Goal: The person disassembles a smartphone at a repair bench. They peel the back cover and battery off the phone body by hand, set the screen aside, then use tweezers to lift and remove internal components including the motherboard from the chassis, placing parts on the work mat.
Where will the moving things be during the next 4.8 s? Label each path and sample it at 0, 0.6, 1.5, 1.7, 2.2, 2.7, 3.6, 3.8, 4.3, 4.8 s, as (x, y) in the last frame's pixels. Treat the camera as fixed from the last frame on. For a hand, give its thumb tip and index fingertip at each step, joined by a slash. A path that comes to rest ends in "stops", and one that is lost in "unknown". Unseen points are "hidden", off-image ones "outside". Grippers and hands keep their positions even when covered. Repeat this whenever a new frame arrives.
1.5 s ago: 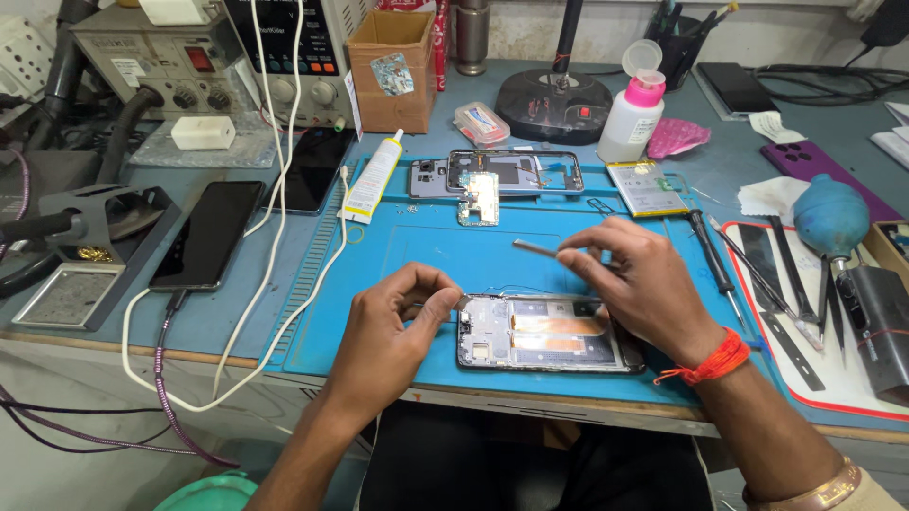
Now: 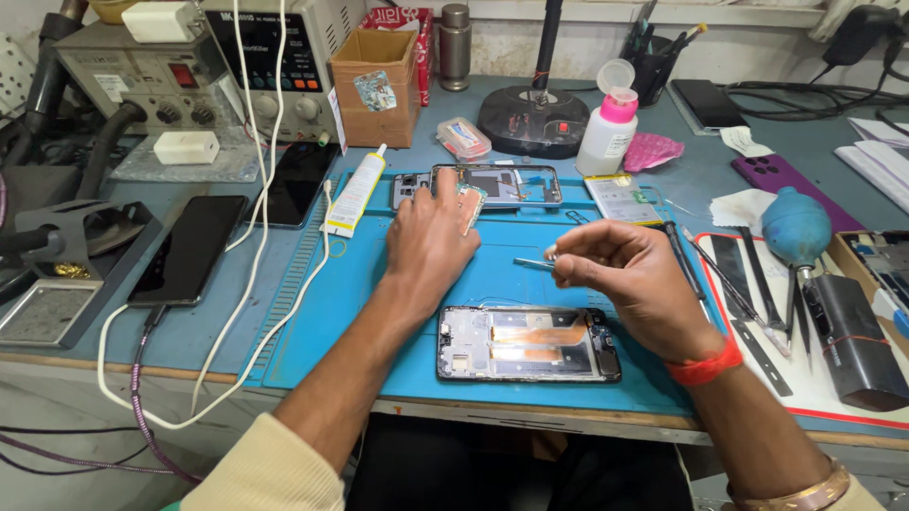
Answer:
phone motherboard with copper shield: (467, 207) (515, 254) (533, 255) (533, 257) (532, 255) (530, 257) (527, 254) (534, 246) (532, 247) (511, 218)
left hand: (468, 231)/(449, 184) (496, 267)/(501, 219) (513, 264)/(528, 244) (512, 253)/(526, 241) (512, 250)/(524, 242) (511, 253)/(521, 245) (510, 249)/(521, 243) (508, 243)/(518, 236) (511, 246)/(521, 236) (479, 217)/(485, 200)
right hand: (566, 263)/(557, 249) (532, 268)/(535, 239) (521, 262)/(524, 227) (523, 259)/(525, 231) (519, 263)/(522, 227) (518, 263)/(520, 232) (516, 264)/(522, 239) (526, 260)/(531, 226) (526, 259)/(527, 229) (544, 241)/(554, 206)

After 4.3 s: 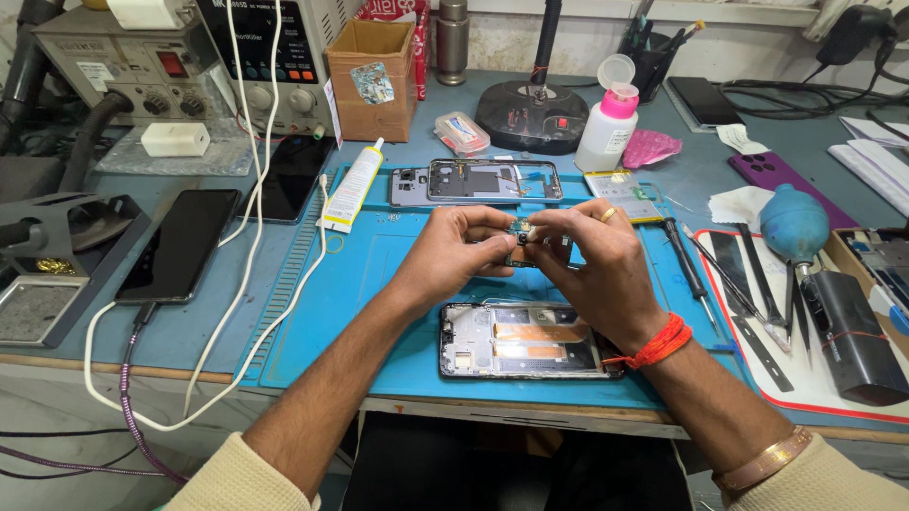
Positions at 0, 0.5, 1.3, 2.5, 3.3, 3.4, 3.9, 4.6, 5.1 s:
phone motherboard with copper shield: (535, 241) (512, 212) (456, 210) stops
left hand: (513, 240)/(522, 230) (480, 211)/(485, 194) (436, 223)/(427, 174) (465, 275)/(467, 246) (471, 284)/(474, 257) stops
right hand: (529, 253)/(531, 222) (548, 235)/(560, 198) (548, 234)/(553, 210) (553, 233)/(553, 217) (555, 234)/(555, 220) (555, 233)/(555, 219) (553, 235)/(552, 223) (547, 241)/(550, 226) (550, 265)/(545, 253)

